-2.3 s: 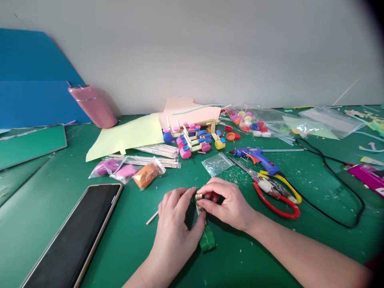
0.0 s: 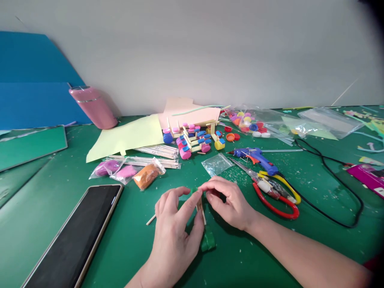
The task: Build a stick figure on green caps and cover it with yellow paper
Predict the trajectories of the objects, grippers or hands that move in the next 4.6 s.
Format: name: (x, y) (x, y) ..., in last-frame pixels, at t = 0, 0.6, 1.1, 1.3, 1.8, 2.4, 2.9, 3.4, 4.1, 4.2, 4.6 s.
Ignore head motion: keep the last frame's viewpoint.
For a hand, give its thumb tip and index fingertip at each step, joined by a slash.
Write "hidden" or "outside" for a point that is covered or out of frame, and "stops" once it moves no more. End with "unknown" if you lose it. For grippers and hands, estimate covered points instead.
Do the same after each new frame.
left hand: (195, 210)/(203, 193) (189, 212)/(203, 193) stops
right hand: (209, 196)/(198, 195) (212, 188)/(201, 191) (211, 188)/(202, 191) (211, 189)/(201, 192) (211, 189)/(201, 191) (210, 189)/(201, 191) (202, 208)/(196, 198) (198, 201)/(196, 200) stops

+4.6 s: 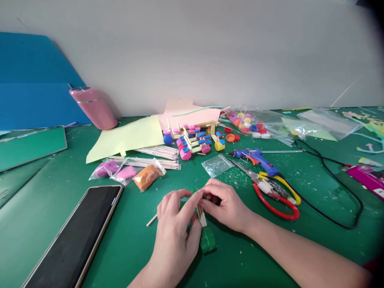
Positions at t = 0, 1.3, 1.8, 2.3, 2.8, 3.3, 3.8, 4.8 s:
left hand: (190, 215)/(204, 194) (190, 213)/(203, 193) (191, 213)/(203, 193) (194, 213)/(205, 191) (192, 214)/(206, 193) (192, 213)/(204, 193) (192, 212)/(198, 189) (187, 207)/(191, 186)

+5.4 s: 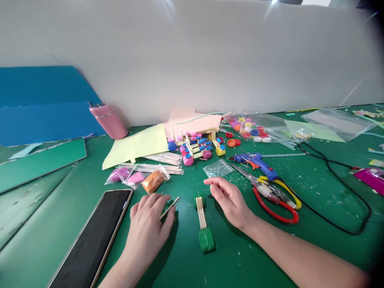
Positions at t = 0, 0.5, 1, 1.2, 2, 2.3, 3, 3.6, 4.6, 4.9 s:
thin wooden stick: (166, 211) (164, 209) (182, 186) (191, 191) (197, 194) (198, 195) (198, 195) (192, 198) (195, 196) (195, 195)
left hand: (173, 206)/(172, 200) (163, 209)/(162, 219) (181, 192)/(183, 193) (190, 194)/(195, 193) (183, 196)/(186, 205) (188, 198)/(187, 207) (187, 198)/(186, 207) (191, 204)/(192, 200) (188, 200)/(191, 204) (189, 201)/(191, 204)
right hand: (211, 187)/(205, 186) (215, 185)/(208, 186) (216, 186)/(218, 195) (211, 191)/(206, 179) (213, 189)/(212, 196) (214, 190)/(212, 199) (214, 191)/(210, 196) (208, 195)/(206, 199) (213, 190)/(206, 196) (211, 192)/(206, 196)

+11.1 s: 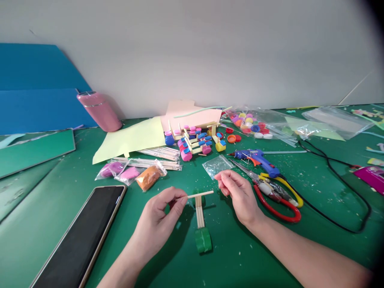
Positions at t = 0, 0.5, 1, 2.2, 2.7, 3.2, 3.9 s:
right hand: (223, 175)/(216, 181) (219, 180)/(214, 186) (208, 194)/(208, 193) (208, 195)/(207, 196) (217, 183)/(209, 186) (217, 183)/(209, 187) (213, 186)/(208, 191)

